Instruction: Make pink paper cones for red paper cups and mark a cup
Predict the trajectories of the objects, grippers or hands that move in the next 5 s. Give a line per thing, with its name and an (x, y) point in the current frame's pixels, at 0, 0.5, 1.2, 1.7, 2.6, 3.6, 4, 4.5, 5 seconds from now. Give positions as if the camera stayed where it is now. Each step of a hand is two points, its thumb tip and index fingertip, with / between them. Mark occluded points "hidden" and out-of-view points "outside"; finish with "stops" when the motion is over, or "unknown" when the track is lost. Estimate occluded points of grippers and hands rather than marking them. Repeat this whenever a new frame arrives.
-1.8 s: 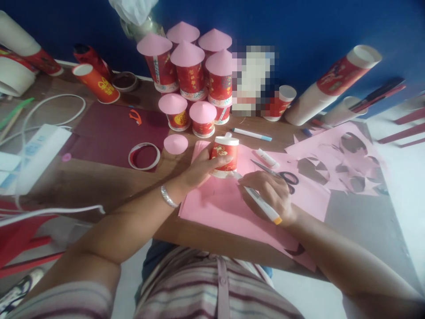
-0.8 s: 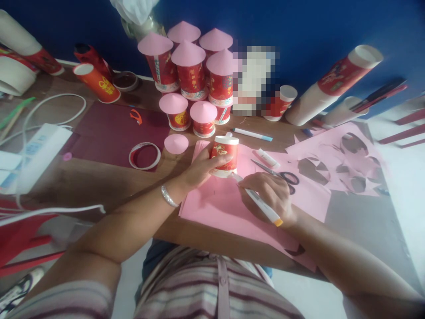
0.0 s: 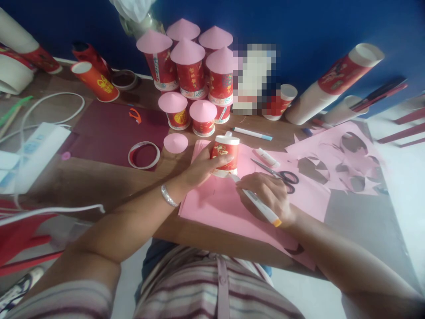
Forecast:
white marker with orange end: (256, 200) (257, 201) (259, 200) (259, 181) (259, 193) (257, 200) (262, 196) (264, 197) (262, 203)
right hand: (241, 189)/(237, 188) (240, 188)/(237, 189) (241, 189)/(237, 190) (249, 179)/(244, 174) (241, 188)/(237, 180) (241, 187)/(239, 187) (244, 185)/(242, 188) (245, 187)/(244, 189) (244, 190)/(240, 191)

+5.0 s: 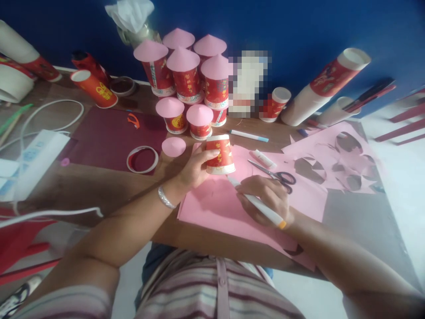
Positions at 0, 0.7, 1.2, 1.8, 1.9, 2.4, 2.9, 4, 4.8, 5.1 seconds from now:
white marker with orange end: (258, 204) (257, 204) (255, 202) (255, 202) (254, 201) (255, 202) (258, 199) (251, 173) (252, 177) (257, 178)
left hand: (220, 151)/(228, 144) (220, 151)/(226, 145) (223, 153)/(227, 145) (224, 155)/(228, 147) (224, 155)/(228, 147) (224, 155)/(229, 147) (224, 154)/(228, 145) (219, 154)/(228, 142) (228, 155)/(228, 149) (224, 152)/(226, 143)
right hand: (241, 192)/(236, 193) (239, 192)/(236, 193) (239, 191)/(234, 191) (238, 192)/(233, 192) (238, 192)/(233, 193) (238, 192)/(234, 192) (243, 189)/(235, 188) (241, 169)/(238, 170) (241, 173)/(236, 168) (243, 176)/(239, 159)

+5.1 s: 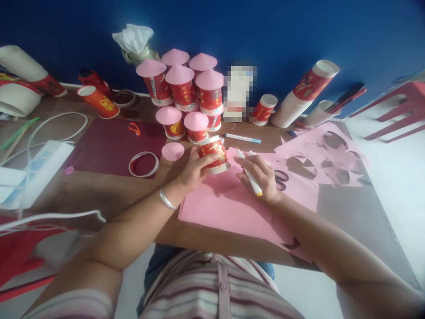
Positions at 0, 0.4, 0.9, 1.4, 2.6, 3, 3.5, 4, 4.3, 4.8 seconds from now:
red paper cup with gold print: (214, 156) (218, 160) (233, 170) stops
white marker with orange end: (250, 175) (251, 164) (259, 154) (265, 152) (274, 146) (279, 139) (269, 137) (257, 132) (249, 134) (251, 136)
orange marker cap: hidden hidden (214, 151) hidden hidden (221, 149) (227, 151) (227, 148) (229, 141) (229, 142)
blue marker cap: (256, 141) (256, 141) (256, 141) (256, 141) (256, 141) (256, 141) (256, 141) (256, 141) (252, 140) (245, 139)
left hand: (219, 152)/(221, 145) (223, 164)/(228, 151) (229, 186)/(242, 154) (219, 154)/(218, 149) (214, 149)/(220, 140) (216, 150)/(217, 150) (225, 154)/(225, 153) (225, 152)/(225, 153) (220, 148)/(224, 149) (222, 150)/(225, 152)
right hand: (238, 174)/(233, 158) (245, 164)/(237, 154) (237, 164)/(242, 143) (244, 154)/(242, 141) (248, 152)/(246, 152) (252, 148)/(249, 152) (246, 152)/(244, 153) (250, 145)/(247, 151) (248, 147)/(245, 148) (248, 138)/(243, 143)

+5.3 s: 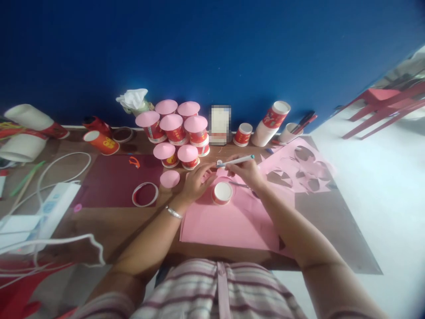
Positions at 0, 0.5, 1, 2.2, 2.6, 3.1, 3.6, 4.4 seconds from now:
red paper cup with gold print: (222, 193) (222, 193) (222, 193) (222, 193) (222, 193) (223, 197) (218, 173) (215, 177)
white marker with teal end: (239, 160) (237, 168) (251, 189) (241, 192) (244, 193) (240, 193) (262, 188) (245, 208)
blue marker cap: (222, 165) (218, 173) (211, 175) (212, 171) (212, 171) (210, 171) hidden hidden
left hand: (215, 175)/(216, 165) (218, 176)/(218, 173) (212, 175)/(212, 174) (205, 173)/(211, 170) (207, 176)/(214, 167) (227, 209)/(225, 186) (211, 169)/(222, 166) (210, 174)/(220, 170)
right hand: (227, 163)/(228, 165) (222, 170)/(222, 173) (247, 189)/(242, 187) (237, 192)/(230, 184) (240, 194)/(232, 184) (235, 196)/(230, 185) (252, 188)/(239, 177) (233, 203)/(227, 200)

